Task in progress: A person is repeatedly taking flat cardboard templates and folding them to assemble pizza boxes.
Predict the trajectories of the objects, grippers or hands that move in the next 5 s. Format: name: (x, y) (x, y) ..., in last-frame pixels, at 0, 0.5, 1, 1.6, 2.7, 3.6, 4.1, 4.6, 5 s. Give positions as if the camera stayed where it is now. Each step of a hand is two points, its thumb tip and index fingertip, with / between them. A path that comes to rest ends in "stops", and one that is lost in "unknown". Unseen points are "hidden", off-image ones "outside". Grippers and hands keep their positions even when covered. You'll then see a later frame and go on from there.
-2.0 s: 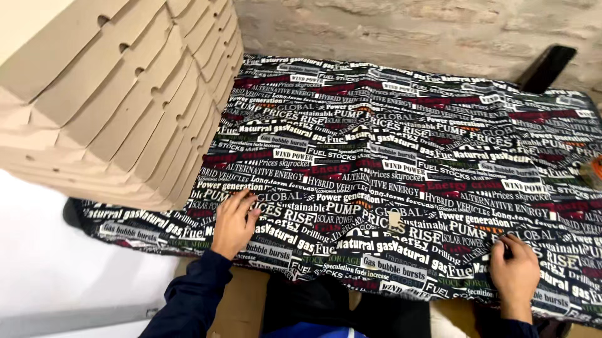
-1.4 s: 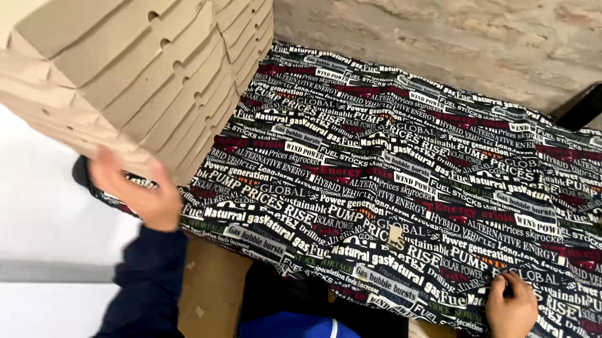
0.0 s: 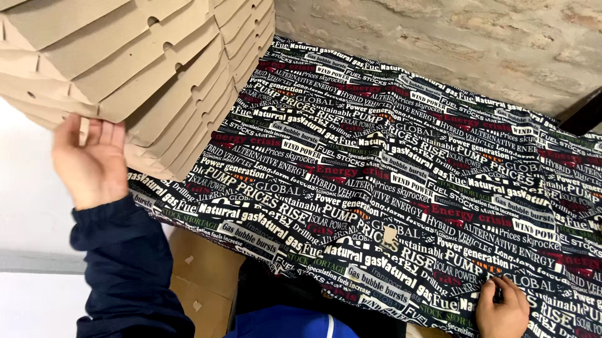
stack of cardboard pizza boxes: (113, 47) (103, 47) (104, 48) (118, 59) (166, 141) (227, 133) (373, 120) (535, 151) (525, 126)
brown cardboard pizza box: hidden hidden hidden hidden (144, 46) (206, 59) (359, 69) (542, 110) (533, 96)
left hand: (70, 119)/(76, 126) (79, 99)/(55, 99) (92, 97)/(51, 92) (102, 116)/(60, 113) (109, 226)/(123, 197) (159, 234)/(162, 198) (286, 194)/(285, 173) (397, 161)/(407, 147) (412, 144)/(412, 138)
right hand: (493, 282)/(497, 278) (491, 280)/(495, 276) (491, 279)/(494, 276) (490, 278)/(491, 275) (313, 106)/(287, 101) (384, 137)/(354, 136) (502, 177)/(471, 157) (591, 221)/(553, 213) (562, 205)/(547, 199)

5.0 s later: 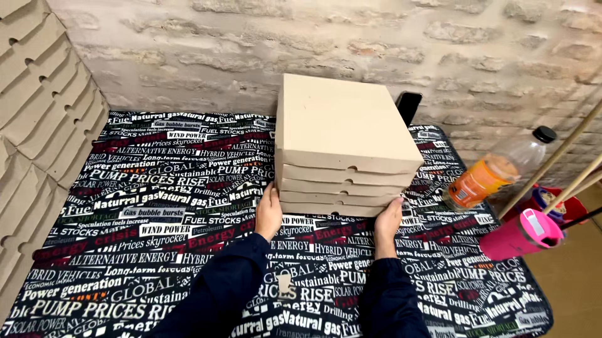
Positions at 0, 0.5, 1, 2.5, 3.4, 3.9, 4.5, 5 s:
stack of cardboard pizza boxes: (344, 150) (335, 129) (325, 196) stops
brown cardboard pizza box: (346, 122) (339, 109) (339, 112) (317, 231) (287, 282) outside (224, 332) (218, 321)
left hand: (273, 189)/(274, 182) (294, 182)/(278, 168) (298, 189)/(278, 173) (232, 267)/(258, 253) outside outside outside outside
right hand: (402, 198)/(395, 196) (394, 173)/(389, 177) (378, 187)/(394, 180) (345, 305)/(343, 301) outside outside outside outside/(335, 337)

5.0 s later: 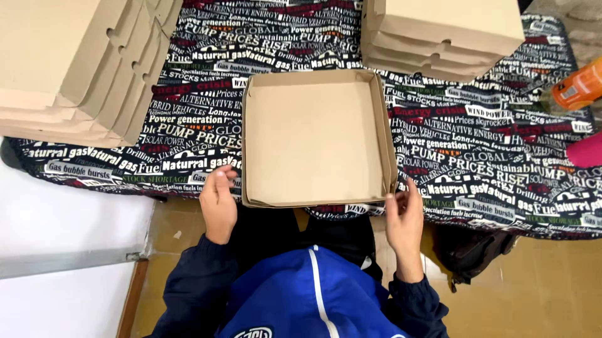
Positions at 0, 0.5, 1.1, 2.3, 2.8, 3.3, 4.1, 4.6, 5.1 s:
brown cardboard pizza box: (318, 138) (323, 138) (340, 149) (342, 155) (340, 158) (330, 182) (333, 152) (325, 185) (321, 134)
left hand: (219, 173)/(232, 169) (269, 200)/(254, 179) (289, 212)/(274, 191) (240, 182)/(248, 171) (251, 189)/(250, 174) (251, 186)/(255, 181) (252, 172)/(244, 162) (240, 169)/(251, 166) (272, 177)/(283, 169)
right hand: (386, 198)/(409, 180) (388, 201)/(399, 188) (414, 211)/(426, 218) (408, 178)/(412, 164) (407, 176)/(410, 161) (418, 174)/(409, 159) (395, 185)/(403, 168) (411, 186)/(407, 165) (374, 186)/(384, 168)

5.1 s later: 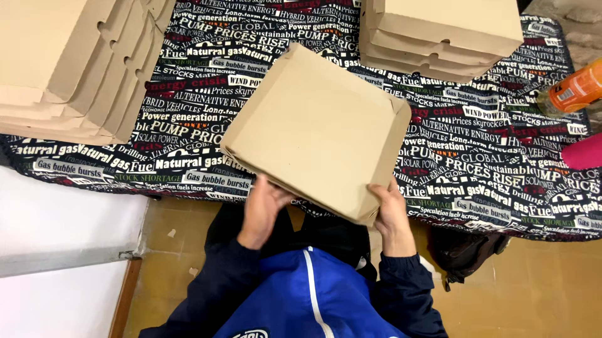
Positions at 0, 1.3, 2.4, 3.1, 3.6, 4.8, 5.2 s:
brown cardboard pizza box: (318, 133) (323, 165) (333, 154) (334, 188) (271, 108) (259, 10) (255, 9)
left hand: (268, 176)/(280, 168) (235, 172)/(246, 172) (245, 176)/(257, 175) (233, 179)/(243, 179) (221, 177)/(232, 160) (278, 67)/(283, 78) (288, 98)/(289, 101)
right hand: (371, 186)/(381, 168) (407, 195)/(402, 178) (379, 185)/(370, 172) (430, 182)/(407, 164) (440, 169)/(410, 157) (373, 171)/(374, 163) (376, 162)/(375, 156)

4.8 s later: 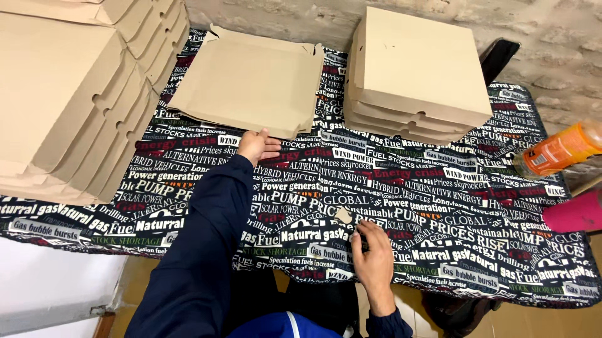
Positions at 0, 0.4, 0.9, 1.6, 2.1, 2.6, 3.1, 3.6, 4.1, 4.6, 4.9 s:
brown cardboard pizza box: (249, 82) (233, 93) stops
brown cardboard pizza box: (421, 61) (421, 61) (421, 62) (398, 107) (324, 184) (365, 188) (202, 171) (278, 224) (274, 206) (263, 197) (262, 195)
left hand: (266, 129)/(271, 138) (274, 160)/(276, 162) (269, 220)/(271, 211) (262, 218)/(266, 212) (247, 217)/(256, 203) (246, 233)/(232, 205) (117, 249)/(107, 218) (196, 250)/(201, 227) (217, 283)/(195, 231) (218, 264)/(207, 240) (213, 259)/(200, 236)
right hand: (356, 235)/(358, 225) (359, 225)/(359, 217) (394, 119)/(411, 93) (383, 158)/(381, 146) (316, 257)/(328, 244) (417, 257)/(451, 253) (361, 256)/(339, 252) (387, 284)/(375, 243) (357, 238)/(362, 221) (342, 234)/(349, 215) (336, 232)/(346, 216)

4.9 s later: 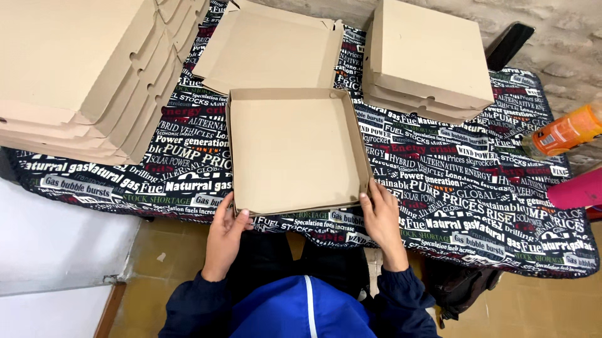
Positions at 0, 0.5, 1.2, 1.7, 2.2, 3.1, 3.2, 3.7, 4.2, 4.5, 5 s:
brown cardboard pizza box: (297, 152) (308, 155) (318, 166) (332, 193) (335, 190) (330, 168) (331, 175) (345, 182) (348, 186) (346, 190) (344, 197)
left hand: (247, 212)/(231, 194) (248, 214)/(239, 197) (236, 204)/(248, 191) (239, 186)/(233, 168) (233, 186)/(245, 180) (289, 199)/(278, 183) (261, 190)/(269, 174) (245, 183)/(245, 174) (259, 195)/(253, 176) (247, 188)/(252, 174) (235, 180)/(255, 175)
right hand: (362, 194)/(369, 180) (377, 188)/(383, 180) (386, 201)/(393, 182) (416, 179)/(416, 173) (396, 191)/(417, 176) (376, 202)/(383, 196) (381, 201)/(387, 194) (403, 198)/(410, 193) (406, 200)/(411, 198) (409, 201)/(411, 200) (409, 206)/(410, 200)

